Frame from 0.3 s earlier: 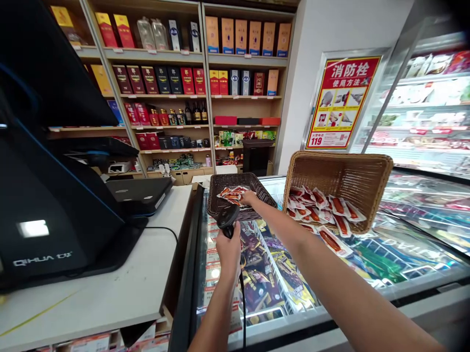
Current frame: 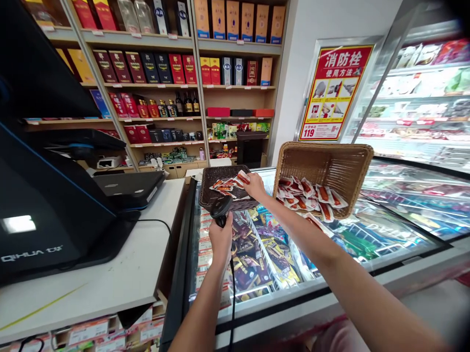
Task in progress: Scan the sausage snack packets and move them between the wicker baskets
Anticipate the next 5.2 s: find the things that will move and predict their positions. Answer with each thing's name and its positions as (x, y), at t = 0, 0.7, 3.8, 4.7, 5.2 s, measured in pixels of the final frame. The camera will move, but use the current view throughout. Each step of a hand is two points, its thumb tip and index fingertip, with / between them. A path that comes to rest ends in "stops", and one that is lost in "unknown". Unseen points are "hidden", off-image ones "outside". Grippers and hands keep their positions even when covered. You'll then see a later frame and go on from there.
black and yellow barcode scanner: (221, 210) (253, 216) (252, 216) (211, 210) (214, 210)
sausage snack packet: (243, 179) (285, 204) (280, 203) hidden hidden
left hand: (232, 211)/(228, 221) (266, 225)/(254, 235) (267, 226)/(254, 237) (224, 206)/(217, 217) (226, 209)/(221, 219)
right hand: (245, 185)/(246, 180) (286, 211)/(285, 198) (285, 209)/(283, 202) (240, 187)/(238, 189) (229, 187)/(227, 184)

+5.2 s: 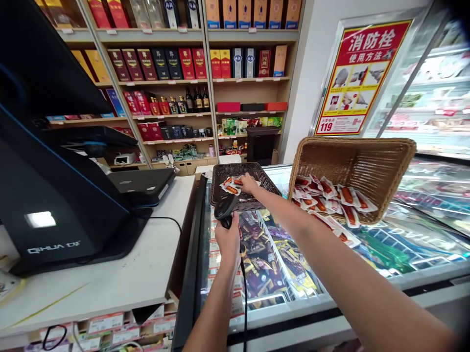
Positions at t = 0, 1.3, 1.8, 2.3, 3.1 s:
black and yellow barcode scanner: (226, 210) (249, 213) (215, 209) (219, 209) (277, 222)
sausage snack packet: (237, 182) (307, 213) hidden hidden hidden
sausage snack packet: hidden hidden hidden (233, 184) (320, 213)
left hand: (240, 210)/(234, 220) (266, 216)/(254, 226) (228, 206)/(223, 215) (233, 208)/(228, 219) (294, 236)/(275, 240)
right hand: (241, 185)/(239, 182) (309, 213)/(308, 208) (250, 187)/(249, 187) (232, 189)/(232, 187) (318, 218)/(319, 215)

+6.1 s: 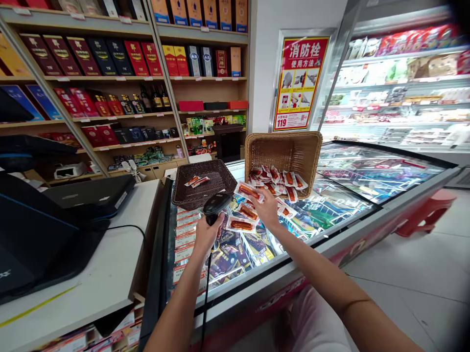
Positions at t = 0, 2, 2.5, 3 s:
black and yellow barcode scanner: (216, 206) (194, 207) (219, 208) (220, 207)
sausage snack packet: hidden (211, 188) (251, 193) (257, 191)
left hand: (227, 212)/(219, 225) (205, 208)/(200, 219) (230, 215)/(221, 224) (231, 214)/(222, 226)
right hand: (251, 194)/(252, 192) (212, 186)/(217, 185) (254, 193)/(256, 196) (262, 190)/(265, 190)

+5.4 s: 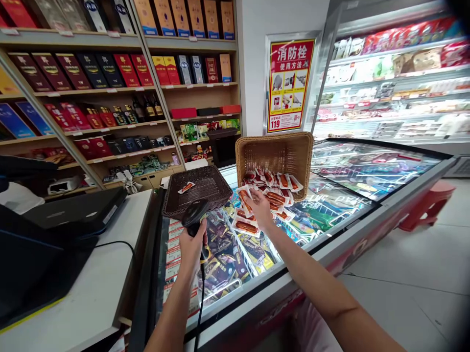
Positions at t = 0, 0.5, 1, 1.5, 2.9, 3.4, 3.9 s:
black and yellow barcode scanner: hidden (217, 219) (218, 220) (220, 221) (172, 228) (191, 219) (215, 220)
sausage snack packet: (187, 187) (187, 187) (187, 187) (187, 187) (189, 190) (225, 192) (243, 198)
right hand: (245, 196)/(246, 193) (244, 198)/(246, 195) (245, 198)/(246, 195) (244, 200)/(245, 197) (185, 194)/(188, 192) (224, 196)/(226, 193) (247, 202)/(246, 202)

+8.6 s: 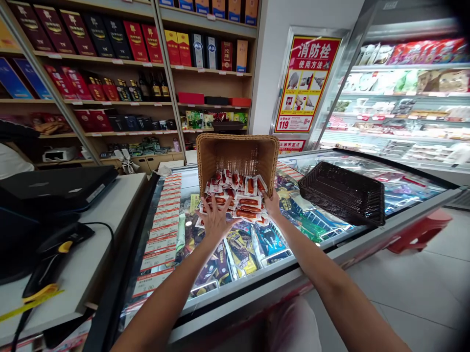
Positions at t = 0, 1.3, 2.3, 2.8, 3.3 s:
black and yellow barcode scanner: (59, 248) (59, 248) hidden hidden (170, 195)
shallow dark brown wicker basket: (343, 194) (343, 194) (276, 189) (268, 185) (267, 182)
deep tan wicker basket: (237, 171) (183, 169) stops
left hand: (241, 218)/(228, 197) (197, 210)/(179, 197) unknown
right hand: (262, 190)/(264, 184) (220, 186)/(226, 173) (254, 206)/(257, 207) (264, 210)/(269, 210) (222, 199)/(223, 202)

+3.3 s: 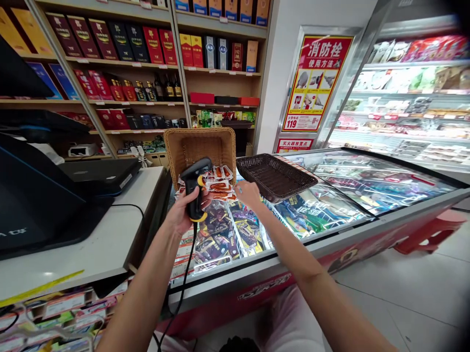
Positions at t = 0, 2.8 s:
black and yellow barcode scanner: (195, 179) (199, 197)
left hand: (200, 188)/(200, 187) (207, 197)/(203, 205)
right hand: (235, 188)/(235, 191) (269, 178)/(272, 174)

